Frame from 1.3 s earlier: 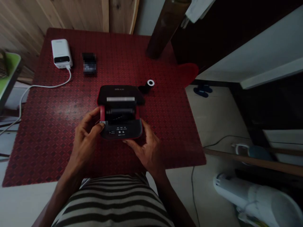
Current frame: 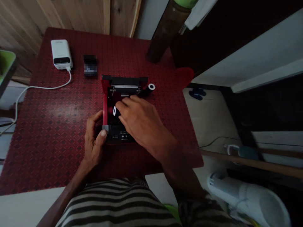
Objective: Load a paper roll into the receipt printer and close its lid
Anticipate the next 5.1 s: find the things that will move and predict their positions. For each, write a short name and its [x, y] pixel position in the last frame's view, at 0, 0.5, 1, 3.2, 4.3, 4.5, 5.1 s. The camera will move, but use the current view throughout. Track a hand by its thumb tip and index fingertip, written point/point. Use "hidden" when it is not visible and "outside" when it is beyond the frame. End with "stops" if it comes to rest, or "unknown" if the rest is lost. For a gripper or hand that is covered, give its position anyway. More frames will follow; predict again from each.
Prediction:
black paper roll with white end: [121, 112] [150, 125] [146, 126] stops
black paper roll with white end: [149, 90] [149, 90] [149, 90] [120, 116] hidden hidden hidden
left hand: [105, 127]/[105, 112] [106, 127]/[104, 112] [106, 127]/[104, 111] [91, 82]/[100, 78] [111, 117]/[106, 103] [108, 118]/[104, 107] [107, 125]/[105, 111]
right hand: [120, 111]/[114, 114] [148, 128]/[147, 120] [165, 120]/[162, 110] [123, 121]/[119, 128] [124, 129]/[117, 120] [130, 132]/[123, 118] [127, 140]/[146, 116]

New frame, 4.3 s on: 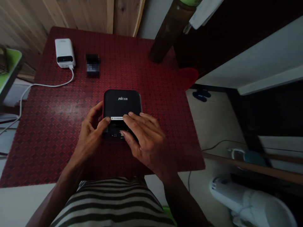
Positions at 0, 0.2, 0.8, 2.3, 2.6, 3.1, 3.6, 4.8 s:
black paper roll with white end: [147, 126] [147, 126] [147, 126] [147, 126] [147, 126] [147, 126] [147, 126] [122, 113]
black paper roll with white end: hidden hidden hidden [118, 108] [118, 110] [162, 94] [151, 100] [149, 101]
left hand: [111, 115]/[106, 102] [108, 116]/[105, 105] [107, 123]/[106, 109] [106, 128]/[104, 109] stops
right hand: [124, 128]/[116, 119] [130, 131]/[122, 117] [127, 138]/[146, 116] [121, 105]/[112, 104] [123, 110]/[116, 109] [155, 94]/[160, 91] [147, 108]/[150, 97] [128, 116]/[119, 115]

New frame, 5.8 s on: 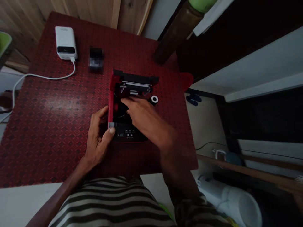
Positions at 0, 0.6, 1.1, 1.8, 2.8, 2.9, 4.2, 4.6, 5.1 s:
black and red receipt printer with hinged lid: [130, 109] [130, 110] [129, 114] [129, 115] [128, 115] [128, 115] [129, 109] stops
black paper roll with white end: [125, 110] [126, 114] hidden hidden hidden [128, 116] [162, 117] [151, 132] [150, 132]
left hand: [113, 126]/[110, 106] [111, 73]/[112, 77] [118, 109]/[109, 92] [116, 115]/[111, 100] [113, 121]/[111, 107] [113, 121]/[111, 107] [112, 129]/[110, 108] stops
right hand: [131, 108]/[117, 110] [128, 118]/[127, 127] [142, 127]/[134, 131] [136, 129]/[129, 127] [129, 138]/[140, 123] [128, 138]/[139, 124] [156, 122]/[154, 114] [148, 136]/[146, 127] [164, 120]/[162, 115]

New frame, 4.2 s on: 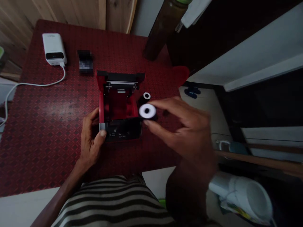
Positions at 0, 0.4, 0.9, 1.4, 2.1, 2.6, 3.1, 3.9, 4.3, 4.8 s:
black paper roll with white end: [147, 113] [145, 129] stops
black paper roll with white end: [145, 98] [145, 98] [145, 98] [160, 99] [119, 108] [118, 114] [117, 113] hidden hidden hidden
left hand: [104, 130]/[101, 109] [104, 129]/[101, 108] [103, 129]/[101, 109] [103, 129]/[101, 109] [104, 130]/[101, 110] [103, 130]/[101, 110] [93, 112]/[95, 101] [106, 113]/[99, 97] [108, 117]/[104, 100] [104, 122]/[101, 109]
right hand: [145, 119]/[142, 111] [143, 133]/[140, 125] [158, 116]/[156, 111] [153, 103]/[154, 95] [120, 108]/[112, 112] [122, 113]/[107, 118] [117, 115]/[119, 126] [127, 124]/[120, 128] [126, 126]/[117, 126] [131, 133]/[139, 115]

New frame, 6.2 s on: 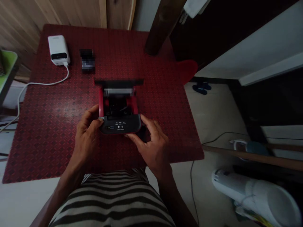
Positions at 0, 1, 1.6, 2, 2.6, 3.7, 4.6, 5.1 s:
black and red receipt printer with hinged lid: [119, 109] [119, 103] [119, 104] [118, 104] [119, 103] [119, 103] [119, 103] [119, 107]
black paper roll with white end: [143, 123] [143, 123] [143, 123] [143, 123] [143, 123] [117, 106] [115, 108] [117, 110]
black paper roll with white end: [118, 106] [115, 104] [156, 87] [145, 97] [143, 94] stops
left hand: [103, 118]/[103, 107] [104, 123]/[102, 106] [102, 124]/[102, 106] [102, 124]/[101, 106] [102, 124]/[102, 106] [104, 124]/[102, 105] [94, 107]/[95, 96] [99, 67]/[105, 73]
right hand: [127, 129]/[134, 115] [117, 106]/[113, 106] [147, 87]/[154, 88] [139, 100]/[143, 96] [142, 126]/[137, 120] [119, 101]/[115, 107] [118, 108]/[116, 116] [128, 117]/[118, 120]

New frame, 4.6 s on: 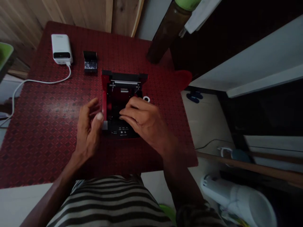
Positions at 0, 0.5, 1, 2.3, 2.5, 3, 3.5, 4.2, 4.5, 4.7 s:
black paper roll with white end: [119, 113] [121, 115] hidden hidden hidden [121, 112] [121, 111] [126, 108] [162, 124] [145, 129]
left hand: [99, 112]/[99, 99] [105, 70]/[110, 77] [115, 112]/[110, 102] [109, 119]/[106, 109] [110, 119]/[106, 109] [108, 119]/[105, 107] [110, 126]/[105, 105] stops
right hand: [121, 113]/[118, 121] [131, 123]/[120, 125] [129, 124]/[123, 123] [124, 137]/[136, 119] [125, 137]/[136, 121] [125, 138]/[136, 120] [124, 108]/[116, 110] [127, 110]/[123, 108] [156, 127]/[158, 119] [145, 132]/[143, 124]

